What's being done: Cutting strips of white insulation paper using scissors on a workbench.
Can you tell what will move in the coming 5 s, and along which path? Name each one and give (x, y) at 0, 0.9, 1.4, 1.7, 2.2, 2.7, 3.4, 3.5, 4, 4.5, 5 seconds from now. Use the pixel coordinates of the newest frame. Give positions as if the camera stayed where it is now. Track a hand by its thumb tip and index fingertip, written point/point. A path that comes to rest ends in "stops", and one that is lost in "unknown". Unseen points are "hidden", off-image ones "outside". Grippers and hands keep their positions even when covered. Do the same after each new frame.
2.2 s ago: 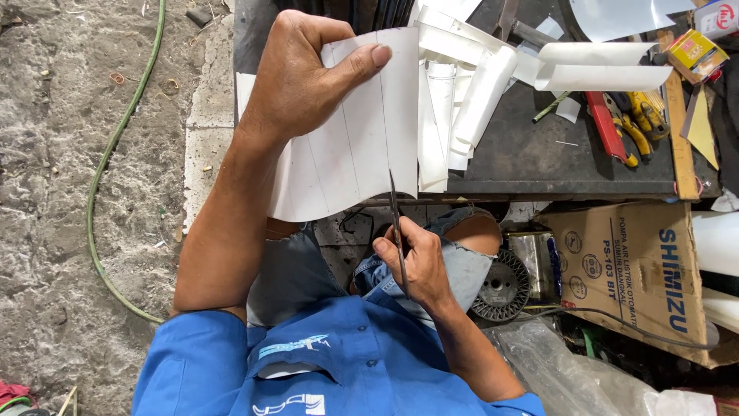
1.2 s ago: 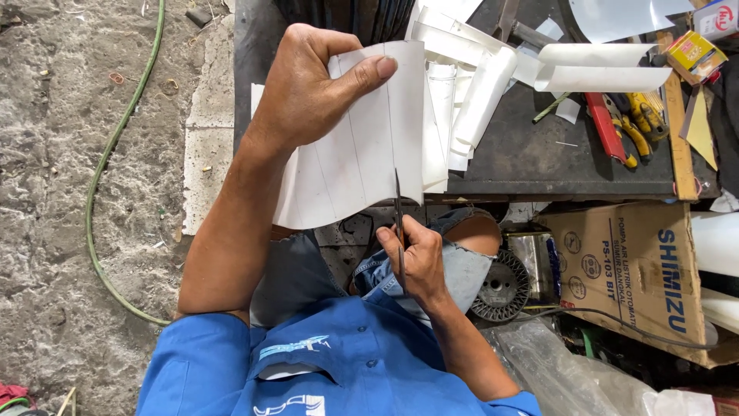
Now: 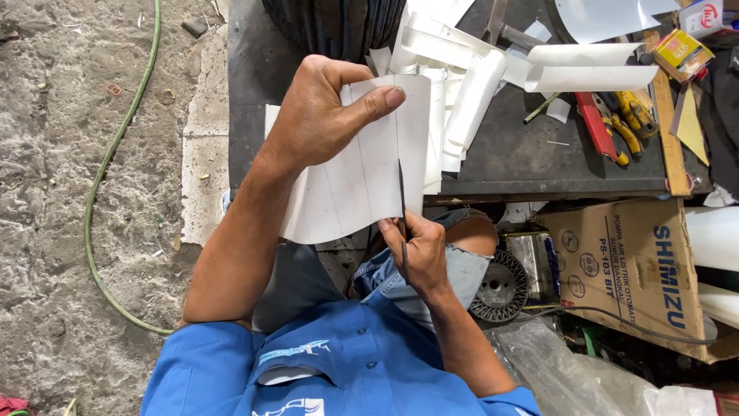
white insulation paper sheet with pencil lines: (356, 168) (358, 182) (361, 190) (359, 189) (359, 192) (351, 192) (345, 144) (339, 143) (340, 145) (312, 162) (350, 170)
metal scissors: (403, 211) (407, 201) (411, 189) (410, 184) (413, 187) (410, 188) (423, 112) (432, 110) (428, 134) (504, 161) (470, 121)
white paper strip: hidden hidden hidden hidden hidden (431, 176) (453, 163) (457, 161) (481, 146) (482, 152) (458, 137)
left hand: (405, 93)/(368, 123) (411, 113)/(406, 122) (416, 114)/(409, 135) (404, 101)/(394, 136) (402, 115)/(391, 143) (402, 122)/(387, 148) (388, 55)/(366, 90) (374, 50)/(347, 84) (384, 68)/(367, 71) (344, 94)/(315, 110) (377, 111)/(356, 117)
right hand: (381, 220)/(404, 246) (388, 212)/(401, 232) (391, 219)/(399, 224) (406, 217)/(429, 224) (404, 216)/(418, 230) (407, 203)/(420, 215) (415, 107)/(411, 160) (432, 93)/(417, 141) (384, 157)/(384, 158) (471, 163)/(502, 182) (455, 141)/(482, 139)

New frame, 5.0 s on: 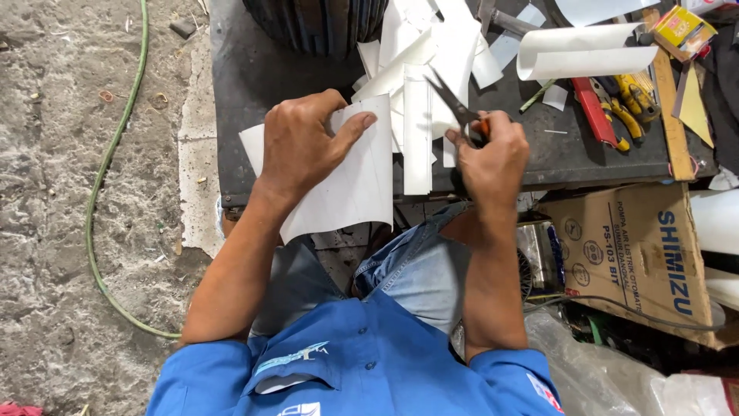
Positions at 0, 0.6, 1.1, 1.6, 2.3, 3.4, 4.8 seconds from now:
white insulation paper sheet with pencil lines: (341, 173) (346, 172) (313, 131) (327, 147) (327, 146) (366, 137) (321, 154)
metal scissors: (464, 116) (441, 204) (398, 232) (392, 227) (387, 229) (419, 213) (429, 141)
left hand: (365, 112)/(344, 119) (379, 100)/(356, 120) (350, 48)/(285, 87) (366, 60)/(344, 85) (361, 61)/(351, 70) (335, 63)/(323, 84) (254, 141)/(269, 166)
right hand: (449, 137)/(477, 134) (402, 197)/(422, 204) (376, 251)/(395, 251) (372, 237)/(392, 254) (367, 241)/(385, 258) (363, 216)/(378, 239) (393, 167)/(412, 154)

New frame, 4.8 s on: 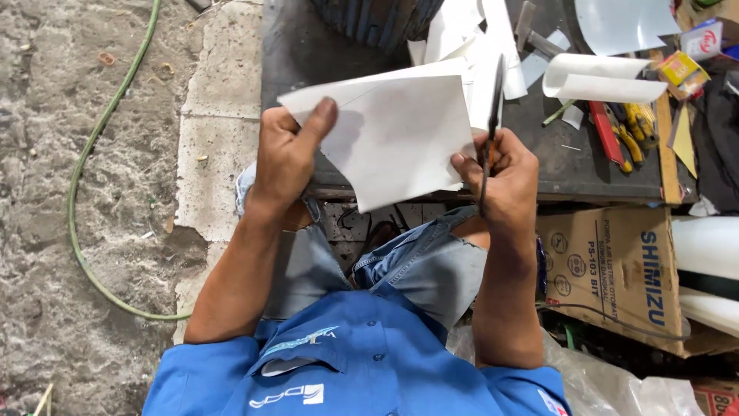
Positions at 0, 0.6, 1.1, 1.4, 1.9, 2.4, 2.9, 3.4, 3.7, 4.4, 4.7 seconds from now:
white insulation paper sheet with pencil lines: (393, 133) (383, 158) (409, 161) (391, 155) (402, 162) (386, 175) (423, 162) (412, 146) (398, 133) (395, 134) (383, 105)
metal scissors: (491, 133) (507, 158) (501, 166) (492, 154) (518, 159) (478, 166) (508, 191) (498, 213) (475, 221) (468, 175) (434, 207)
left hand: (342, 110)/(346, 138) (313, 107)/(337, 117) (354, 129)/(291, 72) (349, 119)/(351, 130) (337, 129)/(354, 134) (381, 123)/(383, 117) (418, 152)/(415, 60) (360, 113)/(384, 38) (384, 133)/(391, 37) (446, 75)/(400, 85) (426, 34)/(388, 23)
right hand: (453, 154)/(470, 144) (452, 176)/(474, 164) (455, 180)/(471, 174) (450, 177)/(467, 168) (466, 170)/(486, 162) (445, 181)/(460, 173) (482, 169)/(496, 179) (468, 187)/(486, 197) (442, 199)/(460, 205) (429, 187)/(433, 182) (411, 217)/(416, 219)

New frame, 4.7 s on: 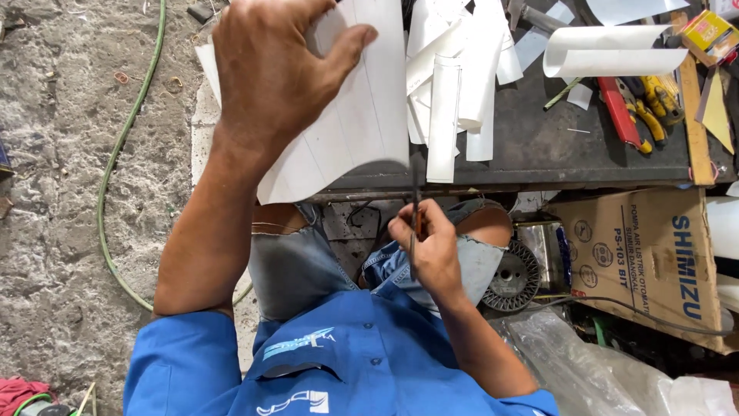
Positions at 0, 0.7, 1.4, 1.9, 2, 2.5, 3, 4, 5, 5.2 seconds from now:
white insulation paper sheet with pencil lines: (341, 110) (348, 121) (350, 122) (350, 122) (350, 124) (352, 133) (361, 142) (361, 155) (374, 170) (372, 180)
metal scissors: (416, 208) (398, 212) (396, 213) (395, 212) (395, 212) (397, 217) (401, 212) (404, 210) (413, 200) (418, 195)
left hand: (376, 30)/(332, 24) (380, 20)/(365, 32) (381, 19)/(363, 32) (382, 23)/(366, 31) (381, 25)/(365, 39) (390, 32)/(359, 67) (406, 51)/(379, 85) (408, 60)/(386, 91) (423, 86)/(402, 113) (426, 100)/(410, 119)
right hand: (390, 221)/(399, 221) (379, 233)/(386, 244) (377, 233)/(388, 246) (376, 232)/(389, 246) (376, 232)/(387, 245) (376, 228)/(391, 244) (380, 221)/(397, 242) (382, 224)/(397, 242) (392, 212)/(417, 239) (400, 217)/(418, 234)

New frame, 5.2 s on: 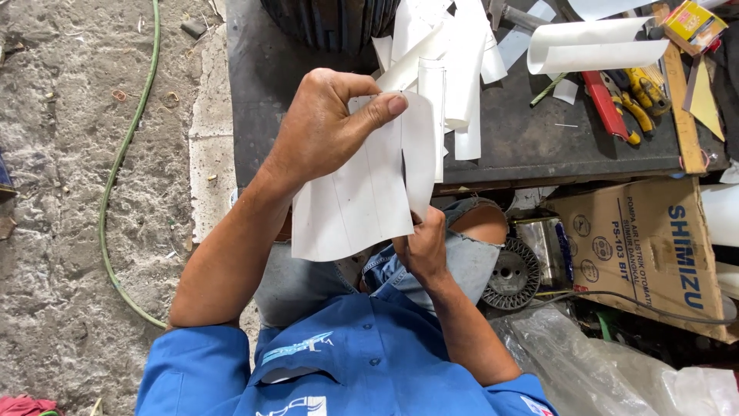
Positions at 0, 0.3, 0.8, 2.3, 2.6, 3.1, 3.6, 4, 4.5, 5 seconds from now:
white insulation paper sheet with pencil lines: (358, 183) (357, 188) (358, 196) (366, 200) (367, 198) (357, 176) (346, 165) (355, 160) (318, 113) (337, 116)
metal scissors: (408, 196) (409, 187) (412, 178) (408, 167) (409, 162) (415, 128) (445, 119) (426, 162) (408, 198) (397, 215)
white paper strip: hidden hidden hidden (430, 165) (426, 162) (455, 142) (475, 124) stops
left hand: (406, 102)/(392, 122) (409, 107)/(390, 128) (411, 111)/(404, 127) (399, 114)/(399, 137) (397, 113)/(399, 136) (380, 83)/(380, 108) (351, 76)/(350, 94) (380, 85)/(361, 87) (331, 31)/(298, 64) (359, 28)/(303, 72)
right hand: (390, 218)/(410, 235) (389, 214)/(401, 228) (393, 204)/(396, 221) (396, 200)/(401, 219) (396, 193)/(401, 208) (414, 117)/(411, 164) (433, 115)/(415, 145) (386, 179)/(395, 182) (383, 218)/(395, 226) (374, 232)/(393, 245)

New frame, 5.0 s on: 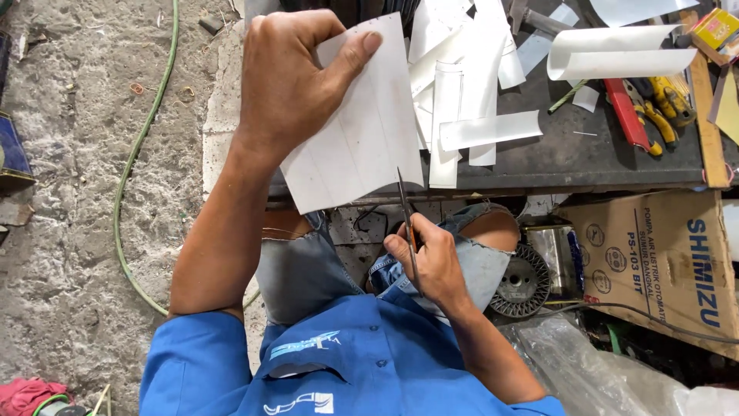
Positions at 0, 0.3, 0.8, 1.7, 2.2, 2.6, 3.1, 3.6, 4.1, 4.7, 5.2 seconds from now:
white insulation paper sheet with pencil lines: (352, 119) (352, 125) (353, 127) (353, 138) (350, 135) (354, 143) (362, 159) (365, 157) (365, 162) (371, 166) (371, 178)
left hand: (379, 31)/(321, 74) (382, 34)/(326, 76) (380, 33)/(334, 77) (388, 50)/(353, 84) (385, 48)/(347, 85) (395, 59)/(357, 92) (406, 76)/(378, 103) (404, 81)/(376, 108) (407, 84)/(382, 111) (417, 94)/(379, 119) (418, 106)/(384, 127)

